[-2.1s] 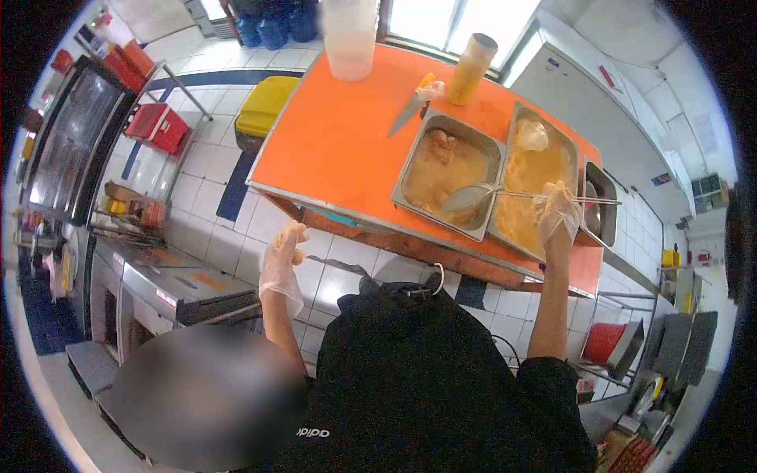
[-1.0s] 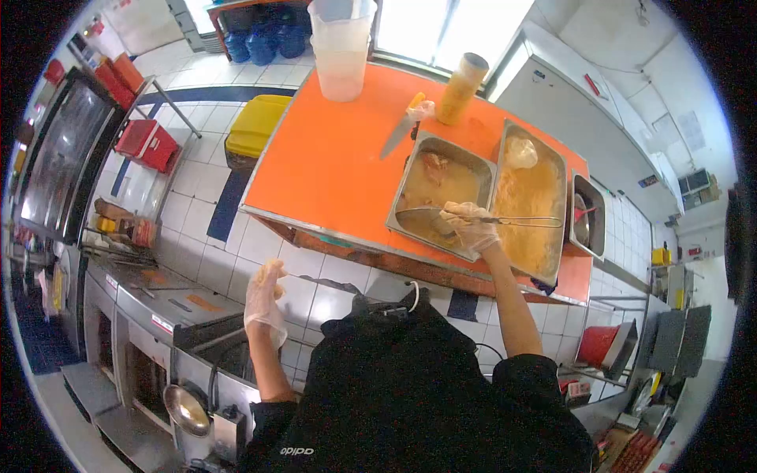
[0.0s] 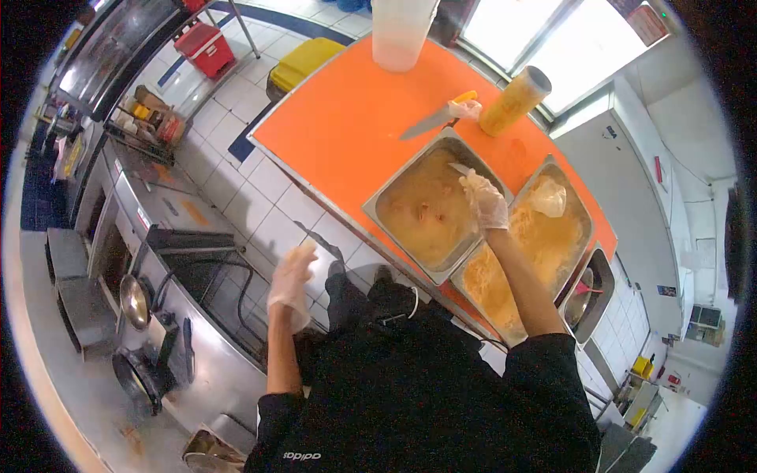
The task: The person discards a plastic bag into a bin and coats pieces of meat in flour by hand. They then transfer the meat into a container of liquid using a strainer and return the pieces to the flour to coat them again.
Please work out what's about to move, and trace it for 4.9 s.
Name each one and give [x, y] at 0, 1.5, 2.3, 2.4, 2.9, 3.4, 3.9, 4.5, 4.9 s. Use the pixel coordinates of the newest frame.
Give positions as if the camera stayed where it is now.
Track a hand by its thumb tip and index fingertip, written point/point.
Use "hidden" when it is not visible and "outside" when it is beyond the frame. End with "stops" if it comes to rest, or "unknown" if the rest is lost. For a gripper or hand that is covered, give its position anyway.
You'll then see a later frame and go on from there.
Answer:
long-handled metal mesh strainer: [465, 173] [442, 179] [452, 179] [454, 179] [451, 179] [465, 189] [463, 189] [467, 198] [470, 197]
raw chicken piece: hidden hidden [422, 209] [424, 210] [484, 270] [497, 259] stops
raw chicken piece: hidden hidden hidden hidden hidden [421, 215] [437, 224] [482, 283] [482, 283]
left hand: [310, 243]/[314, 249] [394, 227]/[380, 239] [428, 213]/[419, 202] [432, 215]/[421, 203] [482, 256]/[467, 230] [432, 214]/[437, 209] [457, 225]/[454, 221] [427, 222]/[422, 208] [422, 216]/[418, 214]
right hand: [468, 185]/[468, 169] [438, 153]/[439, 174] [447, 169]/[443, 151] [448, 169]/[445, 151] [452, 169]/[448, 163] [467, 167]/[458, 182] [467, 169]/[465, 188] [473, 182]/[471, 169] [480, 173]/[466, 190]

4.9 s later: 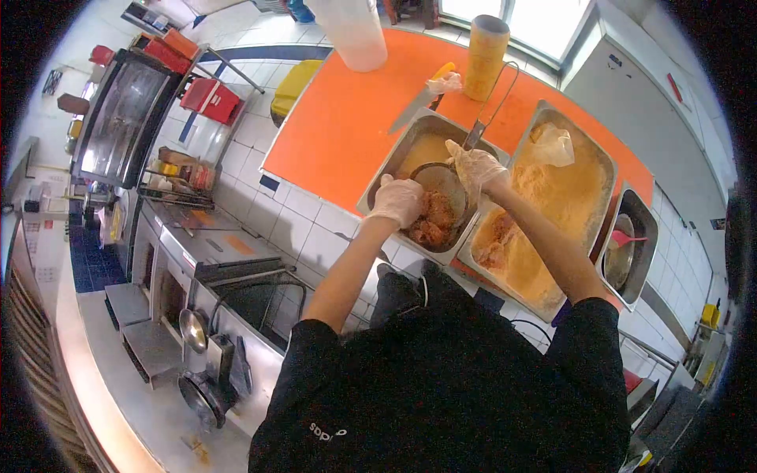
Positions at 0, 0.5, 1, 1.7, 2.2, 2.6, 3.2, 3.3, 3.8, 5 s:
raw chicken piece: [410, 199] [425, 204] [491, 233] [491, 233] hidden hidden hidden hidden hidden hidden
raw chicken piece: hidden hidden [428, 211] [434, 183] [484, 238] [493, 236] hidden hidden hidden hidden
raw chicken piece: hidden hidden hidden hidden hidden [402, 210] [425, 208] [451, 220] [500, 241] hidden
raw chicken piece: hidden hidden hidden hidden hidden hidden hidden hidden [400, 203] [446, 224]
left hand: [413, 200]/[411, 199] [438, 199]/[426, 199] [440, 206]/[434, 199] [436, 184]/[428, 183] [478, 233]/[475, 226] [404, 215]/[404, 209] [436, 203]/[431, 201] [460, 220]/[456, 215] [392, 207]/[391, 206] [460, 216]/[447, 213]
right hand: [452, 142]/[452, 163] [449, 154]/[454, 160] [448, 148]/[455, 167] [453, 153]/[460, 170] [452, 150]/[458, 167] [460, 162]/[459, 155] stops

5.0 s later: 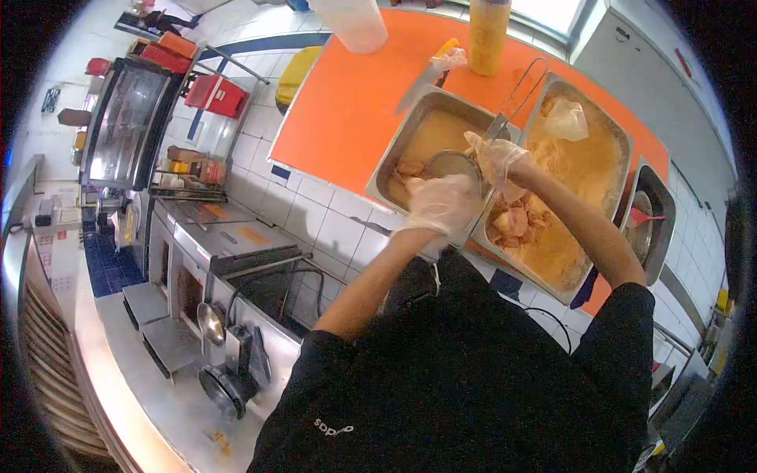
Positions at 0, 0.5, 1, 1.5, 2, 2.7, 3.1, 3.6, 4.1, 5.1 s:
long-handled metal mesh strainer: [471, 158] [477, 140] [464, 124] [477, 130] [467, 148] [469, 154] [465, 150] stops
raw chicken piece: [459, 203] [508, 221] [508, 221] [508, 221] [508, 221] hidden hidden hidden hidden hidden
raw chicken piece: hidden hidden hidden hidden hidden hidden hidden [431, 172] [427, 169] [419, 159]
left hand: [471, 195]/[458, 192] [407, 178]/[400, 170] [412, 196]/[399, 189] [406, 212]/[390, 197] [404, 220]/[389, 207] [414, 216]/[392, 194] [430, 184]/[421, 161] [429, 183]/[424, 171] [424, 179]/[411, 174] [430, 163]/[420, 158]
right hand: [468, 142]/[470, 145] [470, 123]/[475, 128] [468, 130]/[463, 118] [469, 126]/[461, 123] [468, 139]/[468, 134] [459, 141]/[466, 146] [461, 132]/[468, 149] [452, 132]/[457, 153] [451, 132]/[462, 156] [454, 138]/[459, 140]

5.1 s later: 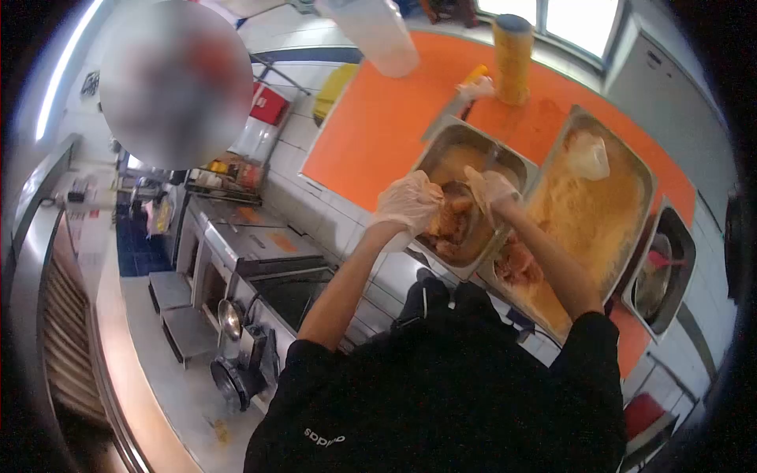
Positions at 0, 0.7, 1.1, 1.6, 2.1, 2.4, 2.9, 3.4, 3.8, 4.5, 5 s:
long-handled metal mesh strainer: [475, 188] [479, 191] [481, 190] [482, 189] [470, 171] [480, 162] [478, 186] [472, 184] [473, 184] [479, 192] [482, 187]
raw chicken piece: [431, 194] [517, 256] [517, 256] [517, 256] hidden hidden hidden hidden hidden hidden hidden
handful of raw chicken pieces: hidden [446, 207] [445, 206] [453, 205] [507, 255] [505, 260] [505, 260] [505, 260] [505, 260] hidden hidden
left hand: [438, 200]/[430, 194] [457, 217]/[458, 199] [450, 203]/[447, 193] [464, 203]/[451, 201] [505, 245]/[495, 233] [426, 231]/[414, 221] [421, 243]/[409, 221] [418, 241]/[401, 211] [416, 227]/[424, 193] [427, 206]/[427, 194] [424, 208]/[426, 195]
right hand: [469, 174]/[476, 174] [474, 177]/[478, 181] [479, 173]/[480, 182] [472, 167]/[489, 192] [468, 160]/[481, 157] [481, 151]/[483, 143] [473, 171]/[474, 177] [466, 176]/[474, 181] [471, 179]/[478, 184] [483, 185]/[481, 182] [483, 183]/[478, 174]

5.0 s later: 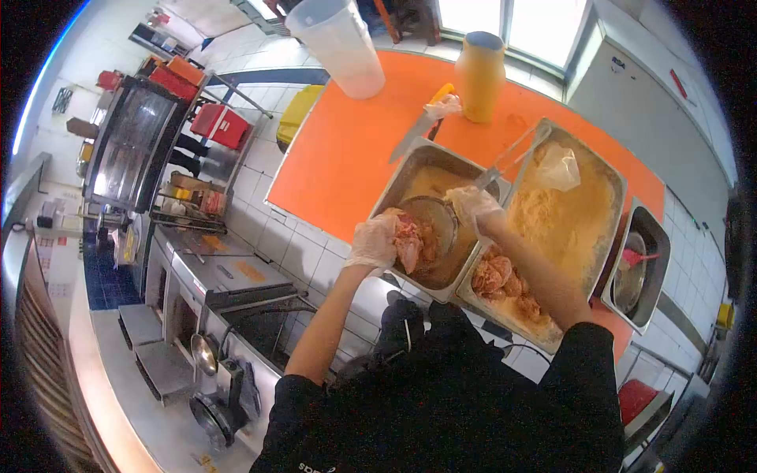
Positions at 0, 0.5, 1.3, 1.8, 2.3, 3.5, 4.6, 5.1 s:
long-handled metal mesh strainer: [455, 207] [458, 200] [477, 206] [477, 207] [477, 207] [463, 185] [443, 210] [452, 214]
handful of raw chicken pieces: [406, 239] [474, 269] [494, 272] [494, 272] [494, 272] hidden hidden hidden
raw chicken piece: hidden [421, 213] [423, 211] [422, 202] [408, 188] [495, 273] hidden hidden
left hand: [398, 232]/[400, 219] [466, 258]/[466, 245] [435, 237]/[432, 202] [432, 221]/[434, 209] [420, 191]/[422, 188] [393, 241]/[377, 220] [402, 254]/[395, 215] [407, 239]/[414, 222]
right hand: [456, 202]/[451, 194] [459, 197]/[463, 196] [483, 188]/[474, 190] [489, 197]/[487, 192] [480, 203]/[477, 198] [454, 172]/[457, 173] [438, 208]/[439, 206] [450, 219]/[452, 205]

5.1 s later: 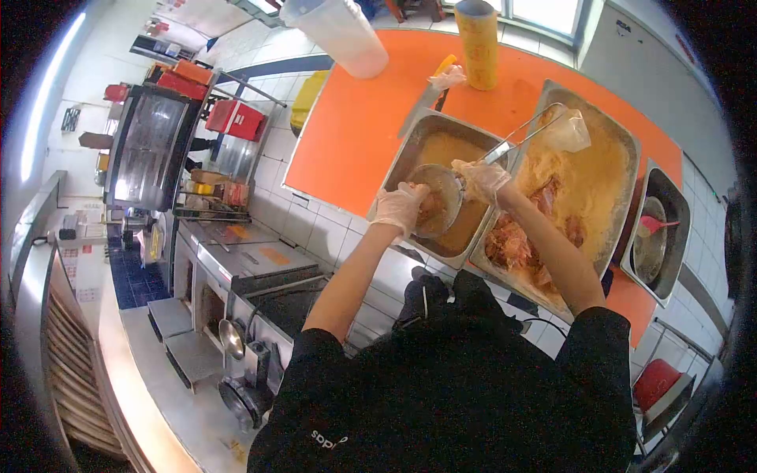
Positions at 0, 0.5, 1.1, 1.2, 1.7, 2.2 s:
long-handled metal mesh strainer: [461, 181] [466, 175] [451, 132] [447, 135] [468, 163] [463, 181]
raw chicken piece: [421, 200] [419, 190] [528, 221] [537, 230] [512, 241] [512, 241]
left hand: [418, 208]/[424, 191] [411, 189]/[416, 179] [513, 243]/[522, 214] [525, 246]/[533, 217] [400, 206]/[391, 183] [395, 214]/[385, 190]
right hand: [460, 186]/[461, 172] [459, 157]/[463, 175] [465, 140]/[460, 127] [461, 145]/[456, 133] [470, 157]/[460, 151] [470, 182]/[459, 171]

